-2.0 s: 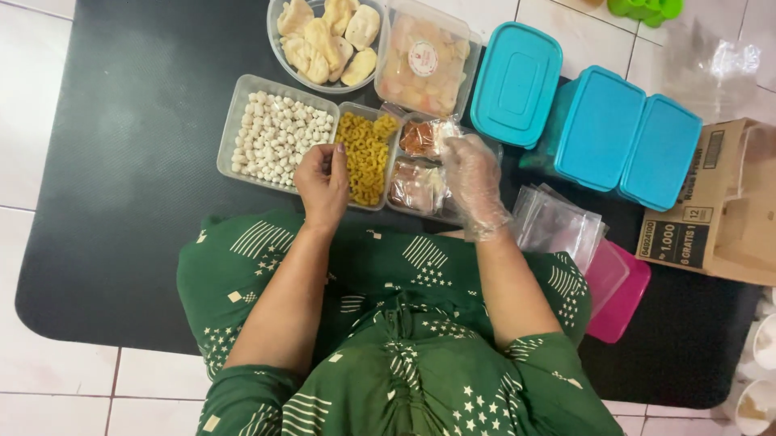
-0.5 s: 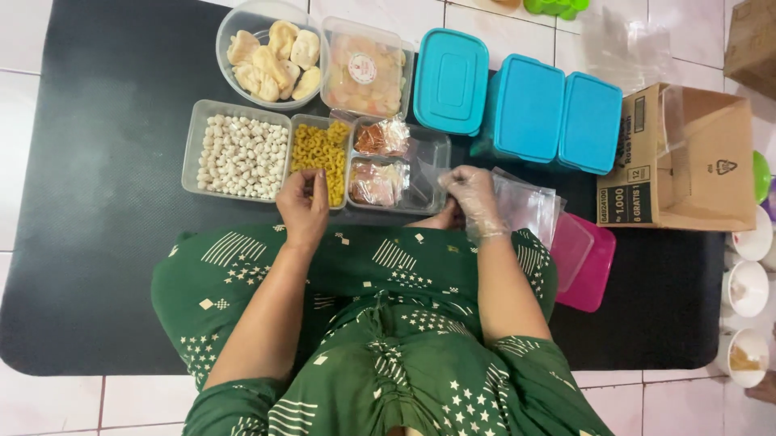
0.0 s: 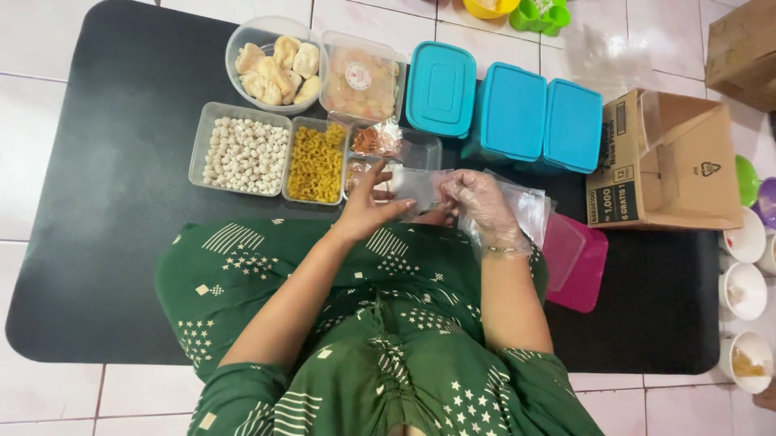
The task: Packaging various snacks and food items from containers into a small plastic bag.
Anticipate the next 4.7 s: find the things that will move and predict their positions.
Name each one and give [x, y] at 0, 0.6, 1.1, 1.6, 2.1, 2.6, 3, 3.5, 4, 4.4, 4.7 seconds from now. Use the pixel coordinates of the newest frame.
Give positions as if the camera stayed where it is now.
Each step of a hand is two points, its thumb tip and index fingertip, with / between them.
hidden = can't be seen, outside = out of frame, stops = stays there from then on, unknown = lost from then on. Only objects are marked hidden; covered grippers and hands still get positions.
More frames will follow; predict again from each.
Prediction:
small clear plastic bag: [415, 188] [438, 165] [400, 175] [411, 182] [423, 203] [423, 200] [407, 193] [383, 193] [366, 186] [375, 192] [376, 192]
left hand: [413, 206]/[386, 163] [406, 192]/[398, 175] [385, 173]/[380, 175] [402, 191]/[388, 182] [433, 229]/[431, 217] [428, 224]/[428, 216] [411, 217]/[413, 213] [381, 216]/[382, 212] [359, 206]/[358, 205] [371, 210]/[368, 210] [376, 214]/[371, 215]
right hand: [442, 183]/[442, 186] [456, 172]/[456, 170] [426, 186]/[427, 175] [423, 199]/[426, 201] [432, 209]/[428, 217] [426, 209]/[425, 219] [413, 212]/[414, 213] [387, 220]/[386, 214] [364, 214]/[364, 192] [375, 213]/[369, 209] [385, 211]/[383, 209]

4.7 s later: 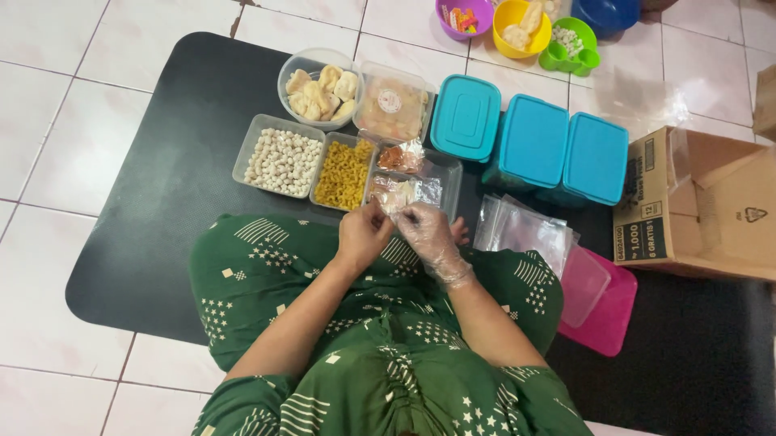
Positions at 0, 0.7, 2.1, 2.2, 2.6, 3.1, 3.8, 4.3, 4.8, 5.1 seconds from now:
small clear plastic bag: [392, 200] [394, 199] [398, 198] [398, 199] [402, 200] [404, 202] [399, 206] [395, 207] [376, 192] [325, 167]
left hand: [390, 220]/[386, 221] [391, 217]/[391, 215] [396, 216]/[398, 215] [397, 218]/[398, 217] [401, 221]/[397, 220] [402, 221]/[394, 223] [405, 235]/[398, 197] [396, 235]/[385, 220] [372, 217]/[369, 202] [332, 176]/[320, 170]
right hand: [398, 217]/[396, 215] [393, 225]/[392, 213] [405, 221]/[403, 219] [406, 222]/[404, 221] [408, 217]/[408, 220] [412, 220]/[410, 217] [405, 228]/[405, 226] [393, 233]/[395, 228] [363, 218]/[366, 213] [334, 172]/[331, 156]

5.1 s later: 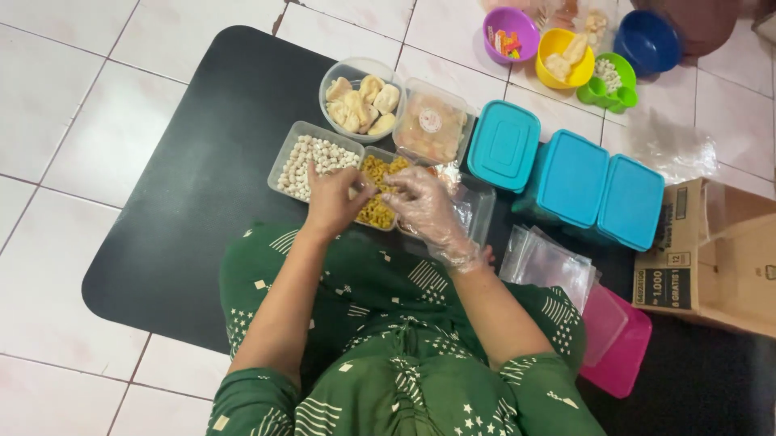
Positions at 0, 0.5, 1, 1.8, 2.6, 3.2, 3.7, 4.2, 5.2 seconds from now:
small clear plastic bag: [369, 189] [291, 166] [310, 162] [325, 160] [324, 158] [323, 157] [324, 159] [323, 157] [337, 162]
left hand: [372, 196]/[361, 190] [302, 155]/[290, 158] [314, 162]/[306, 156] [331, 170]/[323, 161] [326, 166]/[320, 156] [326, 167]/[319, 155] [327, 170]/[321, 155] [330, 169]/[320, 154] [348, 175]/[345, 155]
right hand: [381, 197]/[380, 181] [325, 182]/[324, 175] [327, 168]/[322, 166] [331, 153]/[323, 145] [319, 157]/[320, 151] [319, 160]/[320, 156] [327, 165]/[327, 163] [325, 158]/[323, 155] [338, 162]/[341, 160]

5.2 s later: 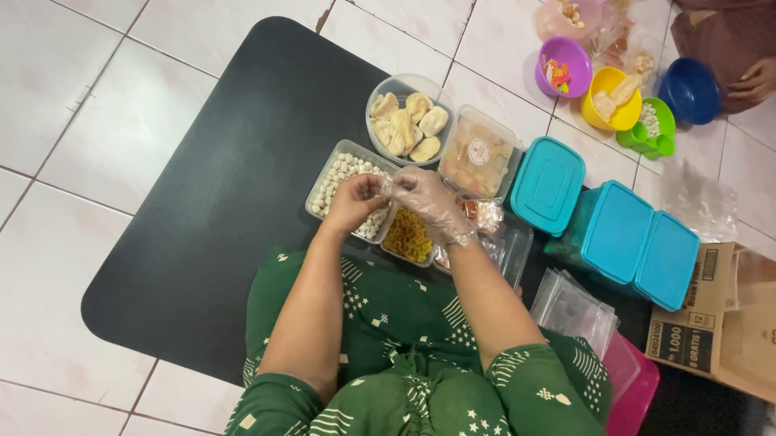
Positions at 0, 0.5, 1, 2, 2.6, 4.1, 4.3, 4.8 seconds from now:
small clear plastic bag: [381, 189] [384, 189] [375, 184] [356, 174] [353, 172] [366, 179] stops
left hand: [390, 202]/[388, 181] [391, 207]/[378, 162] [377, 199]/[375, 182] [365, 177]/[359, 168] [358, 174]/[356, 164] [365, 184]/[366, 172] [368, 186]/[364, 173] [369, 191]/[363, 176]
right hand: [385, 191]/[387, 189] [389, 190]/[395, 191] [370, 188]/[375, 185] [362, 191]/[362, 195] [365, 194]/[368, 190] [375, 178]/[364, 165] [372, 176]/[365, 170] [372, 178]/[372, 178]

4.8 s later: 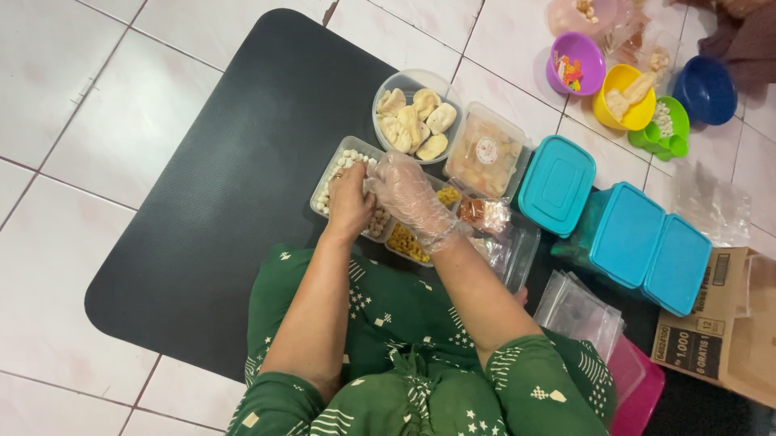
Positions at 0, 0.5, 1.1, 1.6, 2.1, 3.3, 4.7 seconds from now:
left hand: [373, 191]/[368, 176] [371, 187]/[369, 179] [367, 182]/[355, 156] [369, 177]/[364, 163] [364, 179]/[364, 162] [368, 186]/[368, 176] [376, 178]/[369, 164]
right hand: [376, 178]/[376, 178] [373, 179]/[376, 179] [368, 202]/[371, 191] [370, 198]/[375, 189] [383, 178]/[383, 164] [379, 178]/[371, 174] [390, 190]/[391, 193]

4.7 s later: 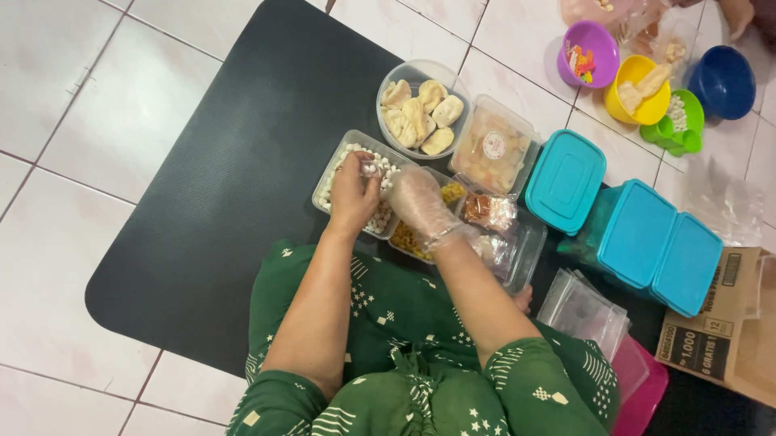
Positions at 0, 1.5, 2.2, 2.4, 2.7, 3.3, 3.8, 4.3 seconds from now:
small clear plastic bag: [369, 170] [377, 176] [376, 176] [376, 176] [375, 177] [389, 188] stops
left hand: [379, 173]/[372, 159] [377, 187]/[374, 166] [376, 188]/[374, 170] [376, 189]/[375, 174] [381, 187]/[378, 166] [389, 180]/[393, 171] [394, 188]/[395, 174] [390, 187]/[386, 178]
right hand: [394, 185]/[394, 188] [385, 173]/[379, 166] [377, 175]/[377, 169] [381, 179]/[381, 176] [383, 181]/[381, 175] [392, 181]/[394, 173] [385, 191]/[389, 183] [394, 192]/[394, 181]

